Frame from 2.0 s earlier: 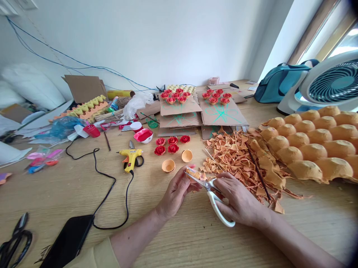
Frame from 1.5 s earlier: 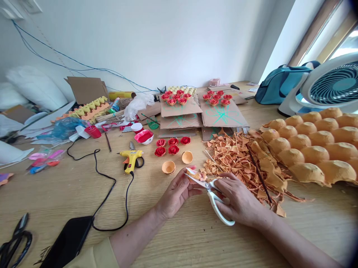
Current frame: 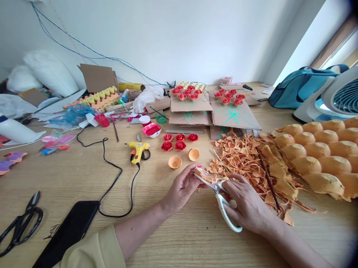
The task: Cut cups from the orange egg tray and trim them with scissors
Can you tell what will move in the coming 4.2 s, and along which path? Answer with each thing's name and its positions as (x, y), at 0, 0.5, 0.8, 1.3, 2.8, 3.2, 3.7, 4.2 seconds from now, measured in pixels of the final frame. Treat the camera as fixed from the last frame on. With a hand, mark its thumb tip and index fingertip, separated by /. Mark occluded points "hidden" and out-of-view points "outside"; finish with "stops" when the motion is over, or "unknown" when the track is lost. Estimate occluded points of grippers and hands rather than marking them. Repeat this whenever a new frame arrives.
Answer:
right hand: (219, 198)/(229, 204) (218, 197)/(227, 204) (218, 197)/(225, 200) (218, 198)/(222, 195) (215, 201)/(223, 199) (215, 202)/(224, 203) (217, 200)/(228, 207) (217, 196)/(223, 198)

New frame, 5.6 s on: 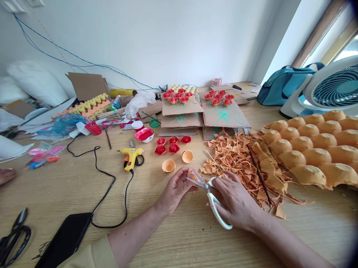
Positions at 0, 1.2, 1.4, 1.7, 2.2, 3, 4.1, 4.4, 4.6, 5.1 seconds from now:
left hand: (193, 179)/(195, 172) (194, 183)/(193, 171) (194, 184)/(194, 172) (193, 183)/(192, 170) (196, 186)/(192, 172) (192, 181)/(192, 168) (193, 184)/(190, 169) (190, 181)/(193, 171) (193, 184)/(194, 173) (193, 183)/(194, 172)
right hand: (209, 200)/(215, 197) (209, 202)/(215, 199) (208, 204)/(217, 202) (210, 201)/(219, 205) (208, 202)/(215, 197) (211, 199)/(218, 202) (212, 200)/(221, 205) (210, 200)/(216, 197) (208, 202)/(214, 194) (211, 202)/(219, 204)

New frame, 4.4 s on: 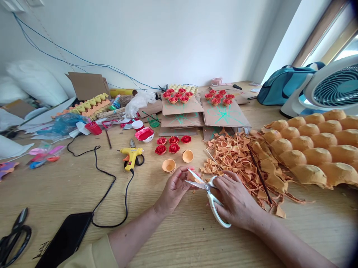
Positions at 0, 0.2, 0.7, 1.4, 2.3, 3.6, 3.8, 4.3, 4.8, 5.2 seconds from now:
left hand: (191, 181)/(193, 170) (193, 183)/(195, 173) (194, 183)/(194, 172) (189, 179)/(195, 171) (191, 179)/(193, 167) (191, 177)/(193, 164) (190, 178)/(192, 163) (195, 182)/(198, 167) (192, 182)/(193, 164) (190, 179)/(192, 165)
right hand: (210, 200)/(216, 197) (208, 202)/(214, 193) (211, 202)/(220, 203) (212, 198)/(218, 200) (212, 200)/(222, 205) (212, 199)/(222, 205) (213, 198)/(223, 205) (211, 200)/(218, 201) (212, 200)/(221, 207) (212, 198)/(220, 205)

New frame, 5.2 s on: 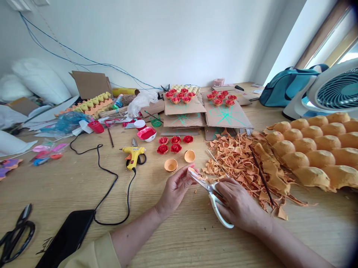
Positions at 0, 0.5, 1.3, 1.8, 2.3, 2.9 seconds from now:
white-handled scissors: (211, 191) (211, 192) (211, 192) (211, 192) (218, 181) (223, 175)
egg-tray cup with pink inside: (193, 173) (195, 174) (193, 172) (194, 174) (195, 174) (198, 178)
left hand: (193, 178)/(195, 165) (196, 181)/(197, 166) (196, 182)/(193, 166) (199, 186)/(196, 170) (196, 182)/(194, 166) (199, 188)/(197, 170)
right hand: (214, 198)/(222, 205) (214, 200)/(222, 206) (214, 199)/(221, 205) (215, 200)/(222, 206) (216, 187)/(227, 196) (219, 183)/(231, 190)

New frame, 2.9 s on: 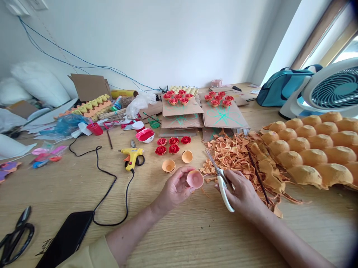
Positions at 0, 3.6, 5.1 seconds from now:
white-handled scissors: (219, 175) (209, 173) (212, 175)
egg-tray cup with pink inside: (195, 179) (180, 191) (154, 183)
left hand: (195, 188)/(193, 171) (149, 169)/(159, 157) (162, 185)/(154, 170)

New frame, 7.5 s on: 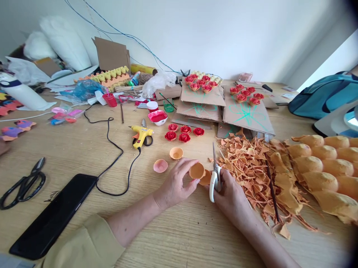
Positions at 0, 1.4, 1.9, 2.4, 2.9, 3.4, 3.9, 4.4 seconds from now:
white-handled scissors: (215, 171) (233, 167) (240, 167) (240, 170) (238, 170) (231, 168) (228, 168) (225, 171)
orange egg-tray cup: (196, 170) (213, 193) (213, 193) (213, 193) (207, 182) (207, 180) (207, 181) (204, 182)
right hand: (211, 187)/(216, 184) (224, 177)/(226, 172) (227, 178)/(229, 172) (231, 180)/(231, 174) (229, 179)/(226, 180) (216, 187)/(216, 173) (215, 187)/(215, 177) (209, 190)/(213, 180)

